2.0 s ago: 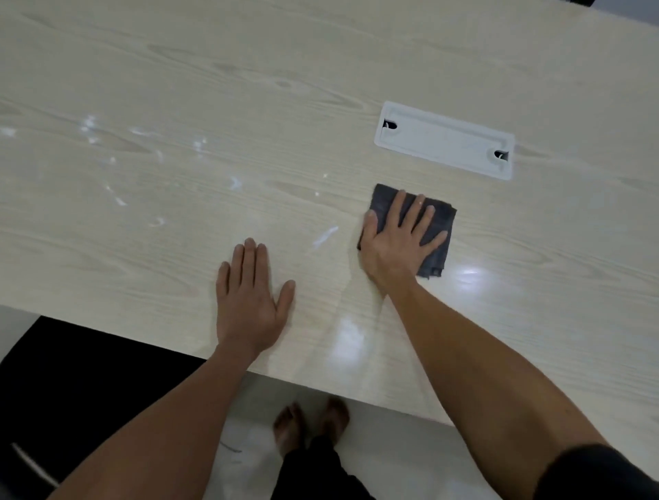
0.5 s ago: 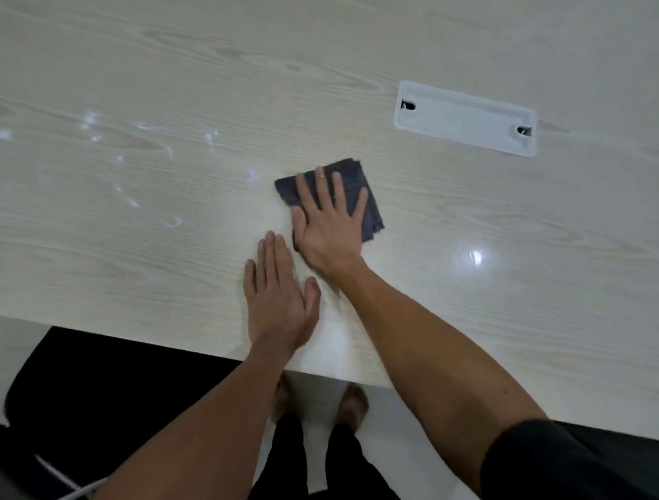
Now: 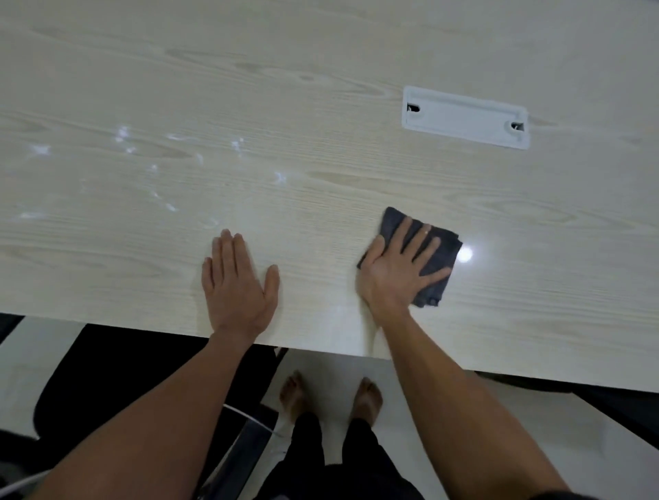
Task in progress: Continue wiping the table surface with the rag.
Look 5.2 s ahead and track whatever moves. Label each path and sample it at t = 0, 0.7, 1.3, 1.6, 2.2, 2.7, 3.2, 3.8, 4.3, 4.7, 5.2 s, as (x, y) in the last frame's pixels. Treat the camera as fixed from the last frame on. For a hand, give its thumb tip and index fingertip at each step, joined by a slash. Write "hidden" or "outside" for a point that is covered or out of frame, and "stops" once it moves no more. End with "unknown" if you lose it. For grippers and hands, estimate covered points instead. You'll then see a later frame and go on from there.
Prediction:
dark gray folded rag: (412, 256) (479, 248) (379, 225) (369, 198) (277, 124) (249, 103) (228, 101) (178, 87) (168, 107) (143, 159) (34, 177)
left hand: (269, 267)/(230, 239) (252, 276)/(223, 244) (246, 274)/(225, 246) (235, 267)/(207, 240) (164, 237)/(118, 227) (164, 238)/(117, 226) (166, 239)/(120, 226) (166, 239)/(119, 228) (166, 238)/(118, 227) (165, 238)/(119, 228) (35, 255)/outside
right hand: (385, 238)/(412, 222) (457, 231)/(477, 216) (354, 225)/(364, 199) (341, 184)/(367, 169) (248, 118)/(260, 95) (220, 100)/(224, 77) (202, 107)/(199, 84) (151, 96)/(146, 74) (148, 123)/(133, 102) (136, 181)/(115, 168) (25, 203)/(4, 193)

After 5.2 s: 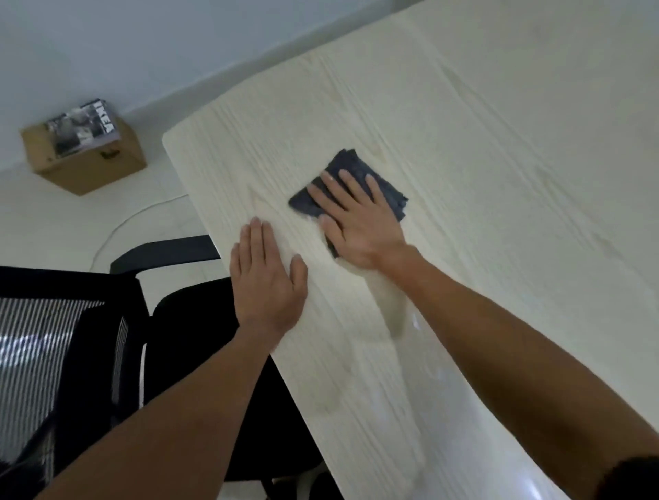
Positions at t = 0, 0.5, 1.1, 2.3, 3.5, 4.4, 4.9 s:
dark gray folded rag: (348, 199) (337, 114) (333, 82) (375, 155) (404, 325) (552, 261) (420, 354)
left hand: (291, 257)/(257, 226) (291, 256)/(259, 224) (293, 256)/(260, 223) (288, 255)/(257, 222) (332, 339)/(319, 301) (341, 342)/(322, 300) (333, 340)/(318, 299)
right hand: (325, 216)/(317, 189) (310, 117)/(312, 94) (303, 81)/(310, 59) (345, 156)/(352, 130) (377, 339)/(375, 299) (527, 242)/(547, 216) (394, 378)/(383, 339)

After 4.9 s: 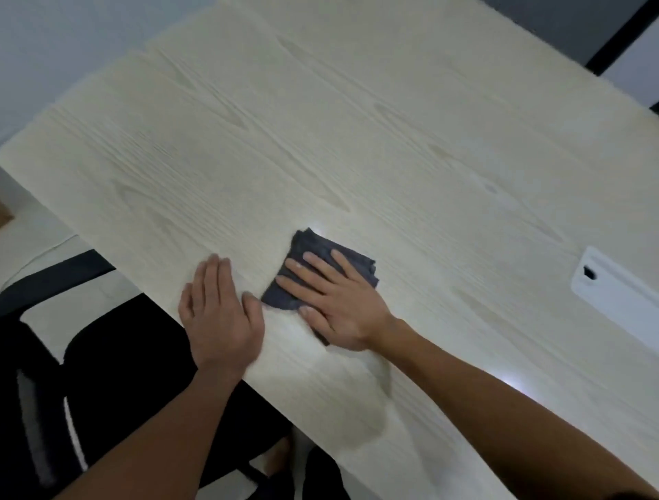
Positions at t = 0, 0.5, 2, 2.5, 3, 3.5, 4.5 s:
dark gray folded rag: (320, 280) (332, 254) (436, 443) (300, 320) (187, 207) (220, 107) (243, 312)
left hand: (241, 295)/(217, 264) (238, 294)/(220, 264) (307, 358)/(293, 320) (211, 277)/(182, 250) (107, 229)/(74, 211) (101, 199)/(71, 181) (193, 310)/(182, 282)
right hand: (305, 308)/(286, 279) (304, 266)/(305, 234) (417, 467)/(397, 423) (282, 349)/(265, 313) (162, 231)/(155, 202) (185, 106)/(192, 81) (218, 357)/(203, 322)

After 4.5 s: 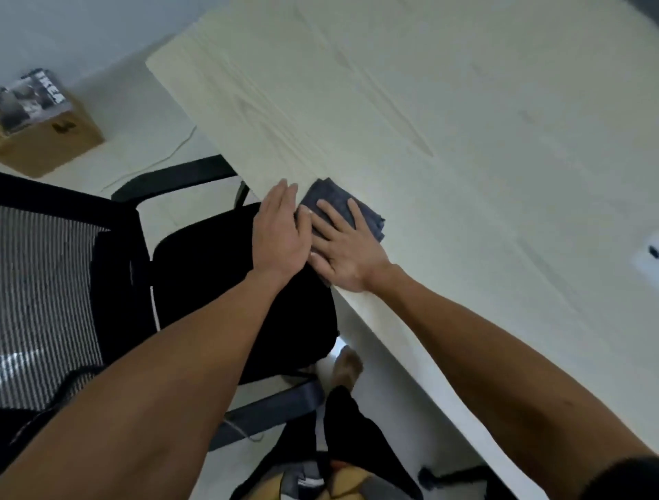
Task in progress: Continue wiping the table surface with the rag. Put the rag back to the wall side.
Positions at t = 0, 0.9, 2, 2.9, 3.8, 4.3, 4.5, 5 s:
dark gray folded rag: (335, 222) outside outside hidden hidden hidden hidden hidden
left hand: (302, 207)/(292, 186) outside/(466, 467) outside unknown
right hand: (310, 253)/(299, 225) outside outside unknown

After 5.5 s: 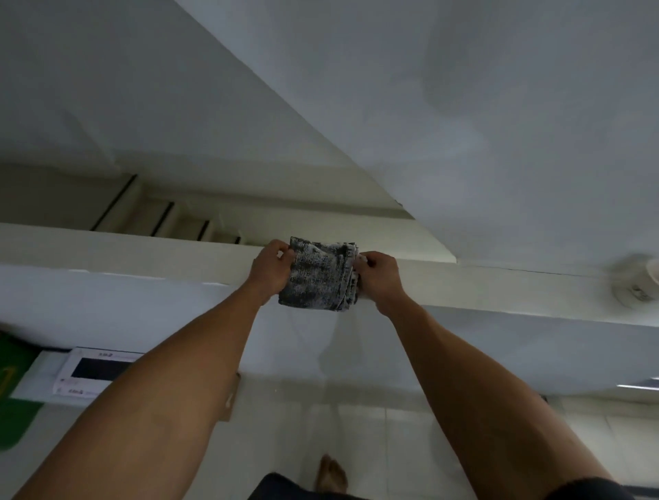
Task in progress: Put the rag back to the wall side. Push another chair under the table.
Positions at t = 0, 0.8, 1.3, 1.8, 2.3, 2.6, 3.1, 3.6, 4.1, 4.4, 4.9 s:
left hand: (292, 249)/(293, 253) (217, 273)/(221, 276) outside unknown
right hand: (357, 264)/(360, 278) (276, 257)/(273, 253) outside unknown

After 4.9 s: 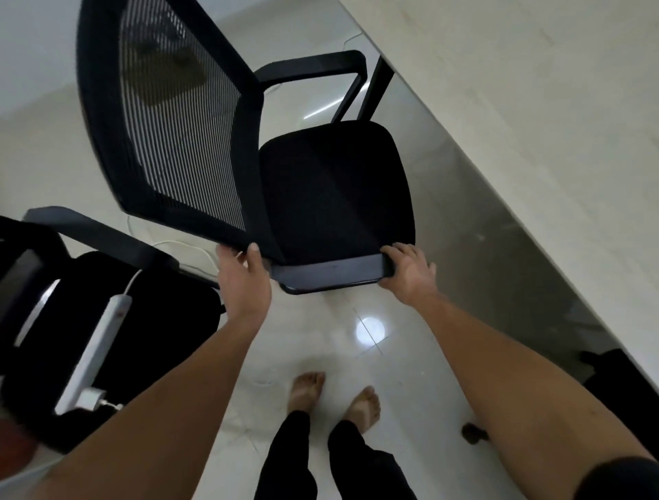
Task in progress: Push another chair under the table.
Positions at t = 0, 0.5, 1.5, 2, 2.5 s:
black mesh chair with sled base: (293, 191) (322, 195) (442, 211) (404, 195) (382, 186)
left hand: (251, 246)/(240, 245) (287, 257)/(273, 249) (377, 254)/(373, 245) (315, 75)/(316, 63) (339, 78)/(339, 66)
right hand: (380, 282)/(384, 248) (406, 288)/(409, 256) (510, 308)/(518, 288) (501, 252)/(506, 245) (485, 243)/(485, 244)

